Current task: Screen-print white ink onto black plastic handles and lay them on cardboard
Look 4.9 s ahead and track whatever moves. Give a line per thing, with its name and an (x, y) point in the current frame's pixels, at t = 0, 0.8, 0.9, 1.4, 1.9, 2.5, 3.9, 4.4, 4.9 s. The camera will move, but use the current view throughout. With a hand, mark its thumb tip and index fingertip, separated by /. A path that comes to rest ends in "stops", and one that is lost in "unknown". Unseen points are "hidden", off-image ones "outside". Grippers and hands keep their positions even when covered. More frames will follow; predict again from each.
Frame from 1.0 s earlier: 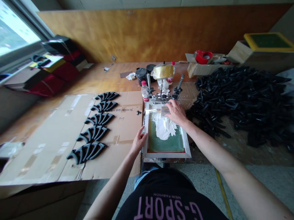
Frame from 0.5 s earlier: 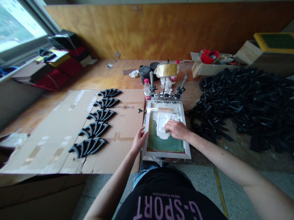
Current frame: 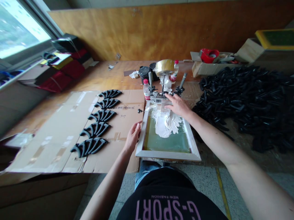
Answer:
screen-printing frame: (167, 130) (177, 93) (177, 93) (177, 93) (167, 130) (165, 129) (174, 91) (174, 91) (168, 127)
ink-covered squeegee: (165, 106) (166, 84) (166, 84) (166, 84) (166, 84) (164, 127) hidden hidden (164, 102)
black plastic handle: hidden (151, 133) (147, 133) (134, 132) stops
black plastic handle: hidden hidden (204, 133) (174, 130) hidden hidden (134, 133) (127, 136) (127, 136)
left hand: (140, 125)/(143, 123) (151, 130)/(153, 134) unknown
right hand: (168, 105)/(167, 94) (177, 132)/(172, 132) (202, 130)/(195, 127) (173, 129)/(168, 127) unknown

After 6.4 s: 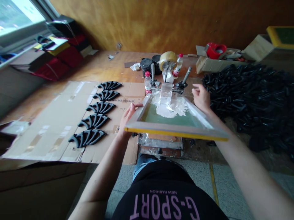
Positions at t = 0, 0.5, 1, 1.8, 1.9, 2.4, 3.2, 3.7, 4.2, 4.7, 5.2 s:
screen-printing frame: (171, 116) (178, 88) (178, 88) (167, 124) (165, 124) (164, 124) (168, 122) (180, 85) (180, 85) (180, 85) (167, 123)
ink-covered squeegee: (166, 94) (166, 94) (166, 94) (166, 94) (166, 94) (165, 127) (166, 100) stops
black plastic handle: hidden (161, 124) (118, 133) (121, 132) stops
black plastic handle: hidden hidden (197, 124) hidden hidden hidden hidden (165, 122) (143, 129) (118, 137) (118, 137)
black plastic handle: hidden hidden hidden hidden hidden hidden hidden hidden (201, 136) (173, 123) hidden
left hand: (134, 104)/(142, 106) (161, 127)/(165, 131) (123, 132)/(123, 139) (138, 120)/(142, 119) (143, 127)/(143, 123) (145, 129)/(144, 126) (136, 114)/(141, 115) (156, 118)/(160, 121) unknown
right hand: (188, 92)/(189, 89) (163, 127)/(165, 128) (195, 124)/(194, 122) (187, 110)/(185, 107) (182, 107)/(182, 101) (172, 128)/(169, 130) (182, 96)/(181, 89) (166, 126)/(167, 125) (204, 133)/(196, 130) (178, 124)/(172, 121) (187, 115)/(183, 113)

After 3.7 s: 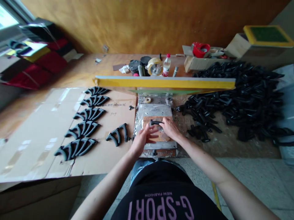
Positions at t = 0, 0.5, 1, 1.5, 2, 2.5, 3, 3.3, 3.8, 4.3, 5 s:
screen-printing frame: (164, 86) (164, 86) (164, 86) (158, 124) (157, 124) (157, 124) (168, 94) (169, 86) stops
ink-covered squeegee: (154, 101) (154, 101) (154, 101) (154, 101) (156, 128) (154, 123) (156, 83) stops
black plastic handle: (125, 132) (125, 132) (125, 132) (125, 132) (125, 132) (125, 132) (125, 132) (125, 132) (125, 132) (125, 132) (117, 128)
black plastic handle: (113, 138) (113, 138) (113, 138) (113, 138) (113, 138) (113, 138) (113, 138) (113, 138) (113, 138) (113, 138) (105, 136)
black plastic handle: (157, 123) (135, 132) (109, 144) (109, 144) (109, 144) (109, 144) (109, 144) (109, 144) (109, 144) (109, 144) (100, 141)
black plastic handle: hidden (194, 133) (166, 123) hidden hidden hidden (160, 125) (156, 123) (103, 152) (104, 146) (98, 149)
black plastic handle: hidden hidden hidden hidden hidden hidden hidden hidden (192, 123) (161, 124) (162, 125)
right hand: (159, 126)/(160, 126) (196, 129)/(189, 127) (171, 124)/(164, 121) (178, 114)/(174, 112) (163, 128)/(161, 131) (158, 124)/(154, 124) (173, 106)/(175, 107) (157, 128)/(158, 128) (194, 124)/(192, 122) (163, 125)/(160, 122) (124, 134)/(121, 134)

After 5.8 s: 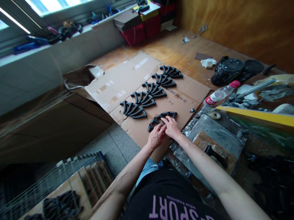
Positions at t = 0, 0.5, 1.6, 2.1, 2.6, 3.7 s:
screen-printing frame: (260, 125) (260, 125) (260, 125) (260, 125) (260, 125) (218, 157)
black plastic handle: (172, 116) (172, 117) (202, 85) (205, 90) stops
black plastic handle: (167, 116) (167, 116) (197, 82) (202, 86) stops
black plastic handle: (162, 118) (162, 117) (193, 79) (196, 84) stops
black plastic handle: (156, 121) (157, 120) (188, 77) (191, 82) stops
black plastic handle: (152, 126) (153, 126) (182, 78) (186, 82) stops
left hand: (164, 133)/(166, 125) (159, 140)/(160, 133) (160, 131)/(163, 125) (163, 129)/(161, 125) (167, 126)/(163, 121) (209, 141)/(206, 138)
right hand: (166, 126)/(162, 119) (157, 130)/(160, 123) (182, 82)/(189, 82) (197, 136)/(196, 132) (287, 219)/(285, 219) unknown

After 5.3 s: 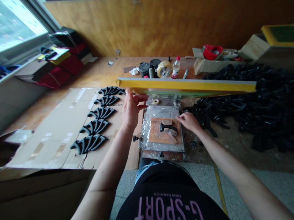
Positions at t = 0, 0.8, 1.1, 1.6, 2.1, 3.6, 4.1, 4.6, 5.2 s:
screen-printing frame: (179, 89) (174, 90) (174, 90) (166, 127) (165, 126) (178, 89) (178, 89) (168, 125) (166, 127)
ink-covered squeegee: (166, 86) (166, 86) (166, 86) (166, 86) (166, 129) hidden hidden (165, 102) (165, 130)
black plastic handle: (168, 127) (135, 124) (134, 128) stops
black plastic handle: hidden (197, 124) (170, 127) hidden hidden hidden (127, 131) stops
black plastic handle: hidden hidden hidden hidden hidden (196, 120) (177, 121) hidden hidden
left hand: (127, 93)/(138, 93) (139, 127)/(136, 130) (132, 99)/(139, 103) (144, 127)/(143, 123) (146, 130)/(144, 125) unknown
right hand: (178, 116)/(182, 118) (199, 124)/(197, 122) (174, 126)/(168, 124) (185, 112)/(183, 108) (171, 129)/(169, 132) (190, 126)/(190, 122) (179, 121)/(180, 119) (189, 119)/(185, 118) (170, 130)/(168, 133)

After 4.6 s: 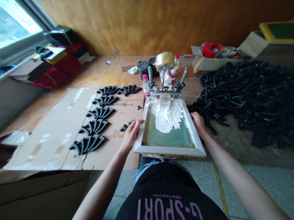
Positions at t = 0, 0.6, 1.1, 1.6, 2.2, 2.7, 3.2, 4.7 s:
screen-printing frame: (168, 124) (166, 126) (166, 125) (180, 87) (181, 86) (181, 86) (169, 124) (179, 98)
ink-covered squeegee: (165, 101) (165, 129) (161, 120) hidden hidden hidden (166, 99) (166, 99)
black plastic handle: hidden hidden hidden (168, 126) (119, 133) (125, 132) stops
black plastic handle: hidden hidden hidden hidden (200, 130) (166, 127) hidden (167, 126)
left hand: (139, 122)/(143, 121) (146, 131)/(144, 126) (146, 130)/(143, 125) (126, 91)/(138, 92) (123, 131)/(126, 136) (133, 119)/(131, 125) (134, 118)/(142, 119) (127, 95)/(139, 95)
right hand: (188, 117)/(184, 116) (171, 129)/(169, 132) (164, 123)/(161, 120) (178, 116)/(181, 117) (196, 134)/(195, 127) (169, 125)/(165, 125) (189, 110)/(184, 107) unknown

